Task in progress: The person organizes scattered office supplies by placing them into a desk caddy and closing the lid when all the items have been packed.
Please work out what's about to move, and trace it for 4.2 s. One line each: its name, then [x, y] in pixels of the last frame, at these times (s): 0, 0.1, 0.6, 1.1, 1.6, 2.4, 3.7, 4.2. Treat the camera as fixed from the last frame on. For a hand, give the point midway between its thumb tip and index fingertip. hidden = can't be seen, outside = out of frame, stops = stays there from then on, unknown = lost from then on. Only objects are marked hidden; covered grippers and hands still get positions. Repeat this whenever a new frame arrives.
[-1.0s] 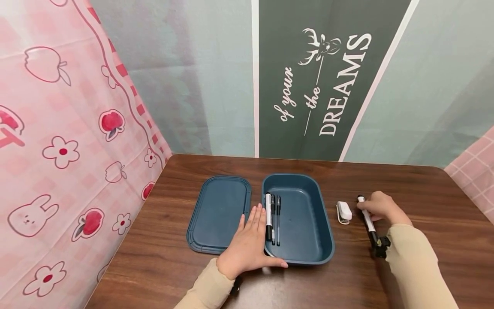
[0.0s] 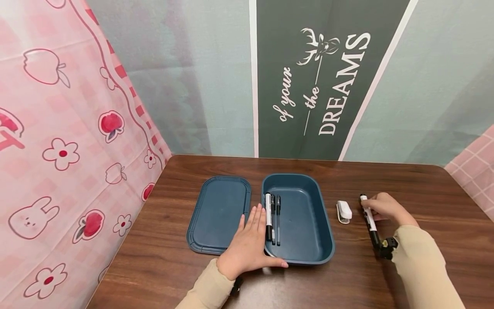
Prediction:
white marker with black cap: [370, 220] [370, 220] [371, 220] [372, 219] [372, 220] [373, 220] [368, 212] [365, 210]
right hand: [374, 211] [373, 211] [374, 210] [374, 210] [374, 211] [375, 209] [370, 201] [366, 203]

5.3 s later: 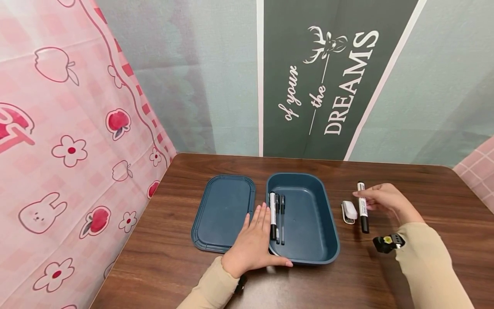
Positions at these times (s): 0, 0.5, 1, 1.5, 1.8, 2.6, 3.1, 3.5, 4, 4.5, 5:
white marker with black cap: [363, 207] [358, 206] [355, 205] [351, 205] [351, 205] [341, 202] [337, 200] [331, 194] [324, 192] [312, 193] [301, 198]
right hand: [363, 200] [359, 198] [355, 197] [352, 197] [350, 196] [342, 194] [337, 192] [331, 186] [323, 184] [311, 184] [302, 188]

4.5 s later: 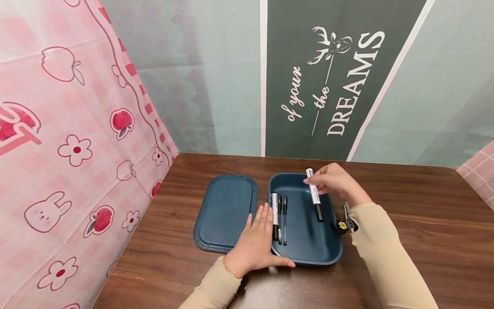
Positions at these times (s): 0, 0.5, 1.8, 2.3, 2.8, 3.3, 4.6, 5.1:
white marker with black cap: [315, 194] [304, 198] [292, 215] stops
right hand: [314, 185] [305, 189] [294, 206] stops

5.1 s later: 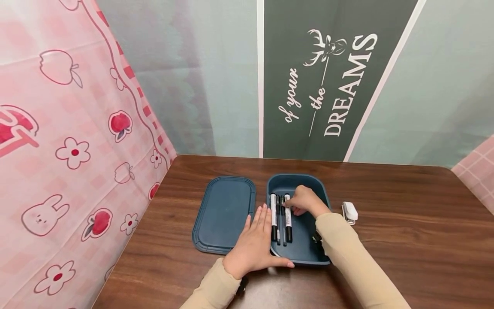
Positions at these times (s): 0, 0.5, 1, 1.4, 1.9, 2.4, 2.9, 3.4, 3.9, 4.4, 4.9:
right hand: [293, 209] [294, 205] [293, 199] [290, 191] [294, 186] [300, 183] [315, 182] [329, 178] [332, 184] [338, 191] [350, 198]

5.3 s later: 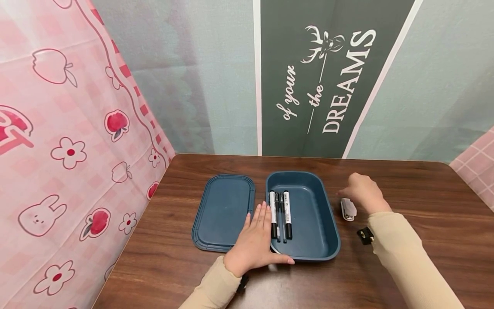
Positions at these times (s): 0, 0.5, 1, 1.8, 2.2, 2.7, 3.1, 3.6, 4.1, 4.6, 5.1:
right hand: [352, 197] [354, 201] [354, 205] [353, 206] [354, 207] [354, 206] [355, 205] [355, 205] [355, 207] stops

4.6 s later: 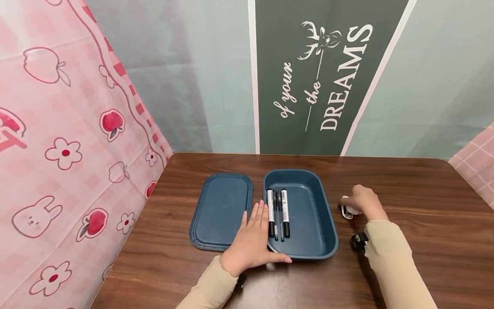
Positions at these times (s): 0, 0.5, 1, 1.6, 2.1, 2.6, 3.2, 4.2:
small white stapler: [350, 208] [350, 208] [351, 207] [352, 207] [351, 207] [356, 205] [348, 191] [331, 188]
right hand: [355, 205] [356, 206] [358, 208] [356, 208] [356, 206] [359, 199] [353, 183] [332, 180]

